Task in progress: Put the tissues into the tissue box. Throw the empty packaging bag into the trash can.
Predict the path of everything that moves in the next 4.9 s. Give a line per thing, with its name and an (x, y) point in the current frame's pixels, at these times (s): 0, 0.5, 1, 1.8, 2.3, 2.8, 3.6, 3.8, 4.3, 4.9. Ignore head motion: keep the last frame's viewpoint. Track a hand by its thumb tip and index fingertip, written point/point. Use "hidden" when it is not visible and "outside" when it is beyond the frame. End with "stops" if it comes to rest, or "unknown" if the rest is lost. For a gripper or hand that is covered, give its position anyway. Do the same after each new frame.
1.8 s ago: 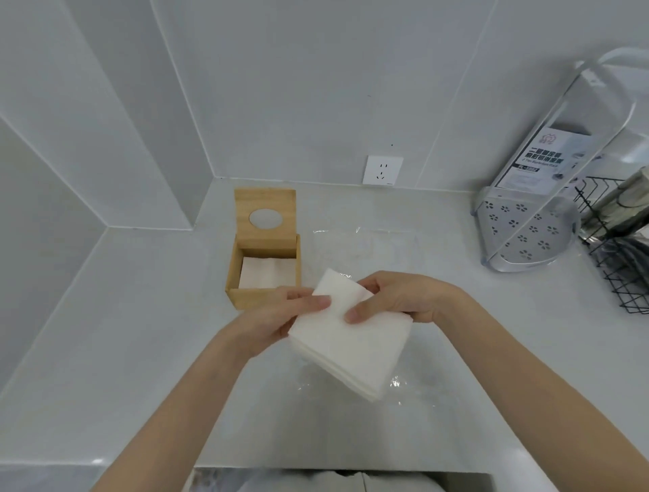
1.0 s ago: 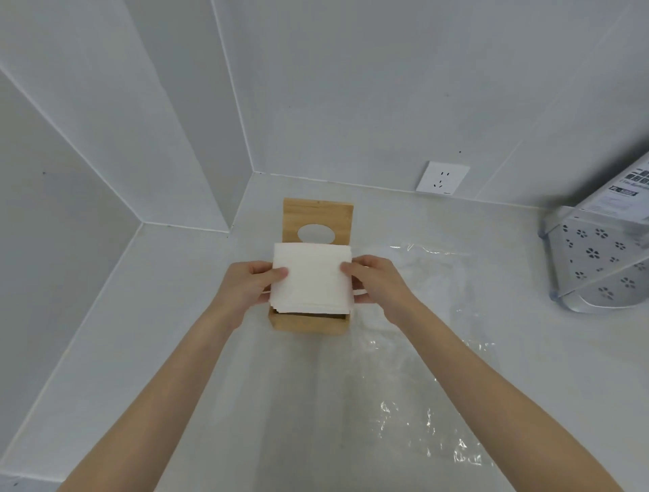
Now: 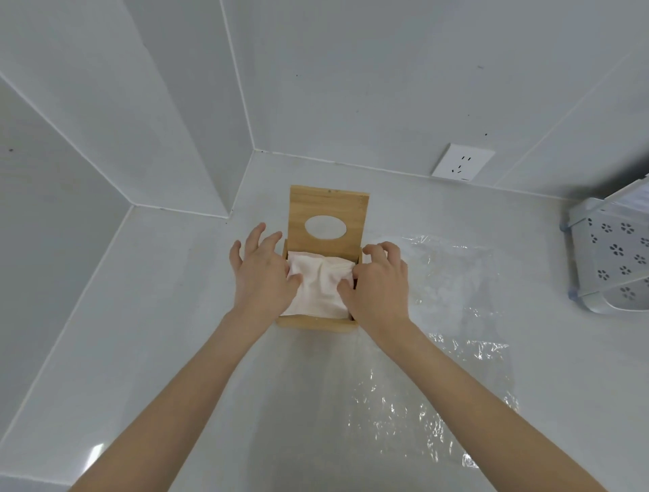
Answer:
wooden tissue box lid with oval hole: (327, 224) (327, 224) (327, 224) (327, 224) (326, 223) (326, 223) (321, 278) stops
left hand: (298, 271)/(286, 278) (292, 265)/(285, 277) (297, 302)/(294, 274) (278, 290)/(287, 261) (290, 247)/(283, 228) (301, 218)/(308, 189) (299, 311)/(294, 298) (297, 316)/(292, 304) (315, 315)/(309, 308) (396, 347)/(381, 316)
right hand: (351, 287)/(357, 294) (351, 293)/(355, 291) (345, 312)/(343, 293) (354, 302)/(349, 289) (355, 245)/(346, 237) (359, 220)/(358, 189) (350, 322)/(347, 322) (350, 323)/(348, 324) (368, 317)/(356, 308) (487, 343)/(514, 326)

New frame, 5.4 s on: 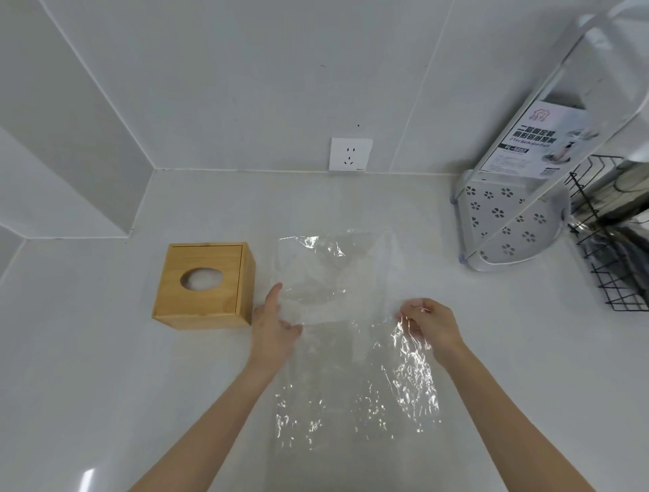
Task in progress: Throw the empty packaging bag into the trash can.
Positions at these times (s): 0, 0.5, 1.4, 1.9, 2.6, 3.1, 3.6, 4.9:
clear plastic packaging bag: (350, 333) (355, 315) (359, 290) (342, 346) (293, 386) (140, 490) outside (135, 489)
left hand: (299, 323)/(282, 283) (294, 297)/(291, 268) (230, 242)/(282, 270) (302, 332)/(318, 307) (199, 412)/(223, 387) outside/(82, 479) outside outside
right hand: (403, 314)/(402, 308) (425, 301)/(426, 282) (406, 327)/(402, 324) (382, 323)/(371, 311) (349, 334)/(349, 345) (209, 436)/(191, 437) outside (153, 486)/(163, 475)

